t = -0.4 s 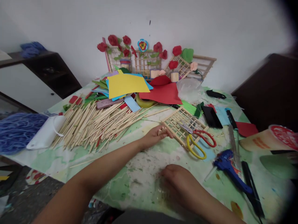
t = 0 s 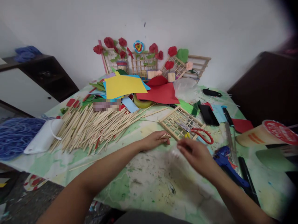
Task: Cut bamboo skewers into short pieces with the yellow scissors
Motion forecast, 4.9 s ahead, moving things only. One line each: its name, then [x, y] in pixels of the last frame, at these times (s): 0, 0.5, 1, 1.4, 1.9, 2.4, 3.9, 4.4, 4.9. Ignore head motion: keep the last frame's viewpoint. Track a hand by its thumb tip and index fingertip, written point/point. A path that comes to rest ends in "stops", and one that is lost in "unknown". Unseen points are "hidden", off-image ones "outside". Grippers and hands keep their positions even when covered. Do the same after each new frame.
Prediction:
scissors with yellow and red handles: [191, 131] [191, 131] [191, 131] [191, 131] [191, 134] [195, 133] [181, 146] [182, 144] [184, 143]
bunch of short bamboo pieces: [165, 136] [158, 134] [161, 136] [160, 132] [163, 129] [160, 125] [162, 128] [163, 127] [169, 139]
left hand: [169, 140]/[169, 144] [164, 132]/[165, 131] [167, 134]/[169, 132] [166, 133]/[170, 131] [168, 134]/[166, 133] [165, 128]/[164, 129] [167, 135]/[166, 135] [167, 132]/[166, 134] [169, 140]/[167, 145]
right hand: [179, 146]/[177, 148] [168, 119]/[173, 111] [157, 149]/[161, 121] [173, 137]/[177, 123] [190, 139]/[192, 130] [194, 139]/[203, 127] [176, 152]/[178, 137] [178, 149]/[180, 137] [180, 147]/[183, 136]

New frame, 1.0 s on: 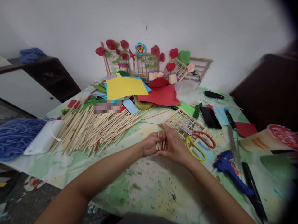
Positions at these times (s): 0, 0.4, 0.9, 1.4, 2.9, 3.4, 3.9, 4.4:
scissors with yellow and red handles: [193, 138] [193, 138] [193, 137] [197, 136] [184, 149] stops
bunch of short bamboo pieces: [161, 141] [161, 136] [163, 133] [161, 129] [163, 132] [163, 131] [170, 143] [171, 136]
left hand: [168, 137]/[170, 135] [167, 136]/[170, 134] [169, 138]/[166, 136] [166, 131]/[165, 132] [167, 138]/[167, 138] [168, 135]/[166, 137] [170, 143]/[168, 149] [168, 134]/[169, 137]
right hand: [158, 153]/[162, 123] [174, 140]/[178, 126] [192, 143]/[194, 134] [195, 142]/[205, 130] [177, 156]/[179, 140] [179, 153]/[181, 141] [181, 151]/[184, 140] [180, 153]/[182, 141]

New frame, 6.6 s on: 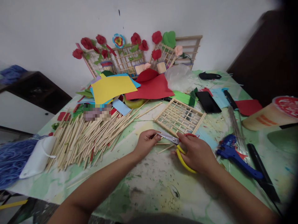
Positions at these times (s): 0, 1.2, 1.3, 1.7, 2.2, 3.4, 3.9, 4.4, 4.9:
scissors with yellow and red handles: [179, 144] [179, 143] [179, 143] [189, 132] [187, 130] stops
left hand: [162, 136]/[162, 137] [162, 137]/[162, 135] [163, 137]/[162, 139] [163, 134]/[163, 135] [163, 147]/[159, 134] [146, 144]/[148, 142] [114, 124]/[116, 123] [107, 122]/[110, 123] [108, 124]/[110, 123]
right hand: [175, 150]/[177, 135] [176, 149]/[177, 133] [176, 149]/[177, 134] [188, 137]/[193, 124] [192, 135]/[195, 122] [189, 135]/[188, 127] stops

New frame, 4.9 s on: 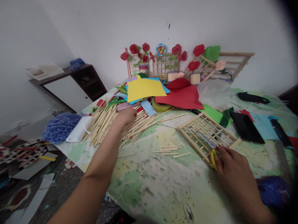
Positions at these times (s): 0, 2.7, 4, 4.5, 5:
long bamboo skewer: hidden [133, 112] [173, 127] [174, 140] [174, 144]
left hand: [135, 119]/[136, 119] [125, 117]/[127, 117] [164, 138]/[163, 139] [160, 147]/[159, 147] [161, 147]/[159, 149]

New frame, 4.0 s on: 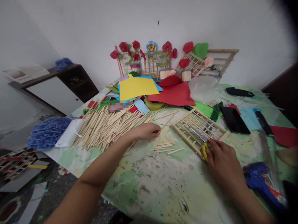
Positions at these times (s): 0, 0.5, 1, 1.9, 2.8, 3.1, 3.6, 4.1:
long bamboo skewer: [166, 124] [168, 137] [167, 140] [174, 127] [168, 131] [170, 145] [169, 148] [172, 146]
left hand: [157, 135]/[156, 137] [154, 145]/[153, 145] [155, 144]/[154, 147] [167, 133]/[170, 132] [164, 134]/[162, 136] [165, 142]/[162, 144] [164, 141]/[160, 143] [170, 149]/[167, 149]

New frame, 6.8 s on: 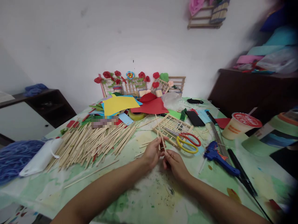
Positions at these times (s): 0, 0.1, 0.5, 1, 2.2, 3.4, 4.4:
scissors with yellow and red handles: [183, 139] [183, 139] [183, 139] [183, 139] [183, 139] [183, 139] [186, 131]
left hand: [161, 137]/[167, 139] [165, 141]/[170, 142] [166, 139]/[169, 141] [163, 135]/[164, 140] [164, 137]/[165, 140] [162, 138]/[161, 142] [162, 142]/[162, 145]
right hand: [164, 152]/[161, 159] [165, 151]/[163, 161] [164, 150]/[164, 159] [164, 152]/[160, 155] [163, 155]/[160, 158] [162, 157]/[159, 158] [187, 141]/[190, 127]

